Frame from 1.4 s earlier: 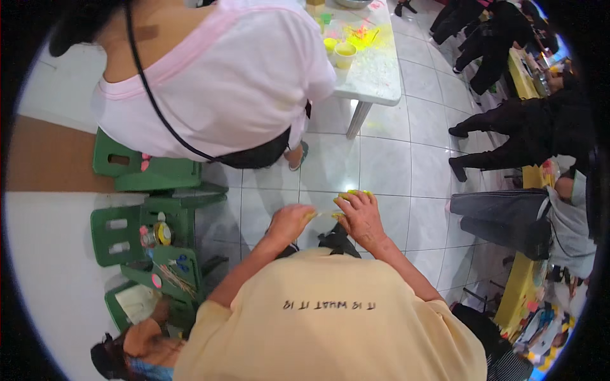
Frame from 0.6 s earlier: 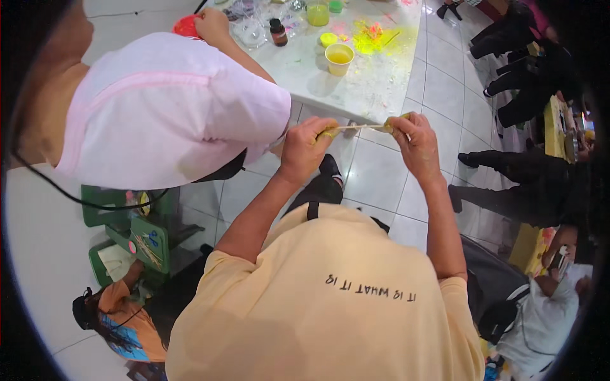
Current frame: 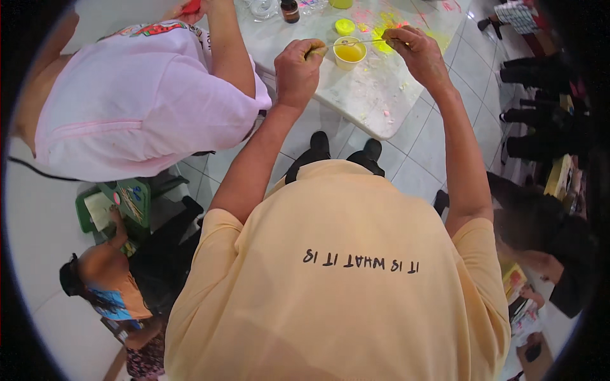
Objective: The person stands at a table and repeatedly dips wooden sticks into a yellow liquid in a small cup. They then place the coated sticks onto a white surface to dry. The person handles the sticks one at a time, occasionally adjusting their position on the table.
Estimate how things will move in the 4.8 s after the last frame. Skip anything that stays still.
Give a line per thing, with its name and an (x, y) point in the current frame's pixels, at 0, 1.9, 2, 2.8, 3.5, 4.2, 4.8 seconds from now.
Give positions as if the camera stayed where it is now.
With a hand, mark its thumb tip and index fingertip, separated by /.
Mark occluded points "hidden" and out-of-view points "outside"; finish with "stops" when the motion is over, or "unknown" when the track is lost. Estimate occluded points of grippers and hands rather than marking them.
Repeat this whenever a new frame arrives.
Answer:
wooden stick with white wick: (360, 42) (342, 32) (342, 32) (345, 33) (341, 34) (339, 49) (341, 49)
left hand: (322, 51)/(321, 46) (338, 51)/(330, 43) (340, 49)/(332, 42) (342, 46)/(336, 44) (336, 52)/(329, 49) (323, 60)/(312, 53) (322, 60)/(318, 57)
right hand: (391, 42)/(387, 36) (369, 29)/(365, 25) (369, 28)/(365, 24) (372, 27)/(367, 24) (367, 28)/(362, 25) (363, 40)/(359, 37) (361, 40)/(355, 37)

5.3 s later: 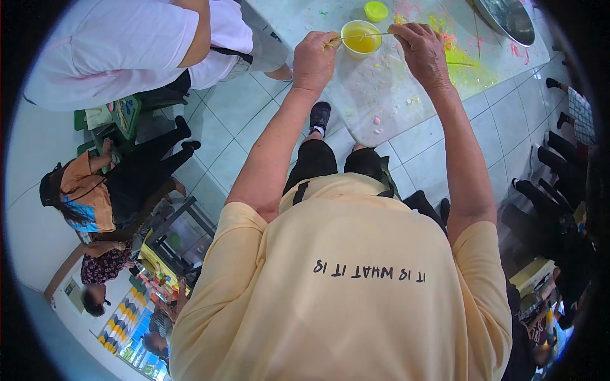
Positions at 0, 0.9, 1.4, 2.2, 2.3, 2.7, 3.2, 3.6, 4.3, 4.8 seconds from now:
wooden stick with white wick: (365, 35) (373, 28) (378, 12) (363, 5) (365, 17) (371, 14) (368, 2) (371, 9) (367, 14) (383, 23)
left hand: (338, 42)/(336, 35) (352, 36)/(354, 22) (355, 23)/(352, 18) (354, 20)/(350, 16) (354, 25)/(351, 19) (353, 26)/(350, 17) (353, 17)/(348, 13) (358, 22)/(353, 16) (348, 28)/(344, 17) (352, 31)/(353, 22)
right hand: (398, 35)/(392, 29) (403, 30)/(398, 23) (414, 27)/(419, 16) (368, 36)/(368, 29) (372, 34)/(374, 29) (369, 38)/(367, 29) (371, 39)/(371, 28) (367, 39)/(369, 30) (381, 44)/(384, 35) (405, 67)/(405, 59)

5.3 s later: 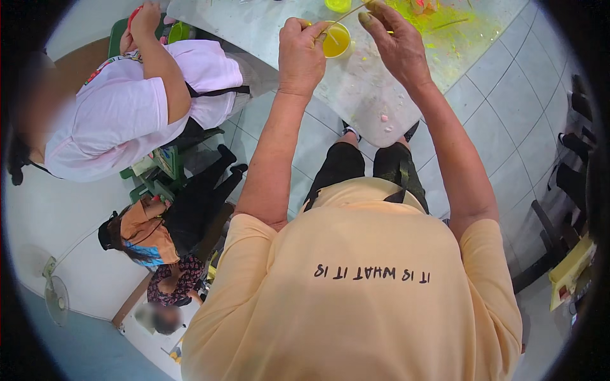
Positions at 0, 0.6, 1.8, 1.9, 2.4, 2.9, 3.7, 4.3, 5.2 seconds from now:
wooden stick with white wick: (347, 15) (334, 18) (331, 24) (331, 24) (332, 26) (331, 26) (334, 27) stops
left hand: (320, 37)/(326, 23) (306, 42)/(309, 26) (307, 54)/(308, 46) (307, 55)/(308, 46) (309, 55)/(310, 47) (309, 55)/(309, 46) (314, 60)/(308, 51) (315, 61)/(308, 48) (312, 174)/(314, 163)
right hand: (364, 19)/(366, 14) outside/(355, 6) (358, 3)/(357, 6) (358, 3)/(356, 5) (362, 4)/(361, 6) (362, 4)/(359, 5) (366, 4)/(363, 4) (376, 4)/(368, 6) (440, 121)/(442, 122)

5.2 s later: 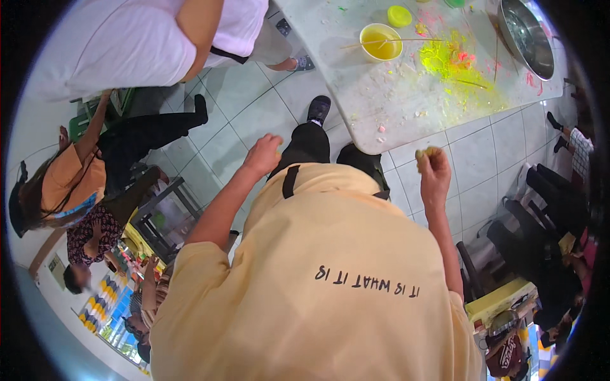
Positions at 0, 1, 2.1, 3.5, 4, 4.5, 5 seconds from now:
wooden stick with yellow tip: (497, 57) (497, 57) (497, 57) (497, 57) (497, 57) (497, 57) (501, 43)
left hand: (275, 155)/(279, 145) (283, 198)/(283, 192) (282, 174)/(283, 169) (306, 222)/(304, 222) (321, 184)/(316, 189) (324, 166)/(318, 159) (333, 161)/(330, 153)
right hand: (422, 152)/(423, 153) (420, 176)/(423, 184) (401, 189)/(402, 187) (422, 191)/(422, 191) (439, 173)/(443, 175) (499, 70)/(500, 70) (492, 57)/(496, 55)

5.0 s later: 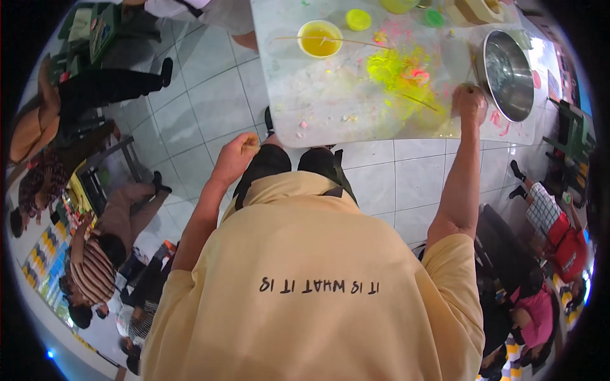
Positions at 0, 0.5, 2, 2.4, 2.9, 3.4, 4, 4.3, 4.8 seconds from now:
wooden stick with yellow tip: (474, 76) (469, 80) (446, 147) (492, 116) (424, 32) (365, 16) (353, 18) stops
left hand: (255, 148)/(255, 139) (255, 141)/(259, 131) (370, 159)/(382, 153) (308, 110)/(307, 94) (312, 76)/(270, 38) (335, 69)/(315, 20) (333, 69)/(316, 25) stops
right hand: (461, 88)/(467, 88) (463, 91)/(471, 92) (438, 146)/(435, 146) (477, 108)/(479, 106) (432, 40)/(436, 30) (381, 25)/(385, 12) (356, 24)/(360, 17) (353, 25)/(357, 18) (349, 28)/(355, 19)

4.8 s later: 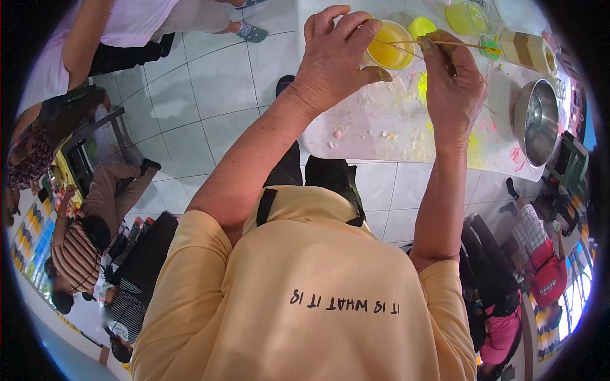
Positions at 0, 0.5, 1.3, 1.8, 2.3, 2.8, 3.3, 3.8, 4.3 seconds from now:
wooden stick with yellow tip: (442, 42) (447, 42) (443, 41) (438, 40) (439, 37) (432, 38) (426, 37) stops
right hand: (427, 44)/(434, 36) (432, 43)/(439, 35) (422, 43)/(428, 35) (419, 43)/(424, 35) (420, 39)/(427, 32) (414, 41)/(422, 34) (410, 40)/(418, 33) (418, 39)/(423, 30) (417, 39)/(423, 30)

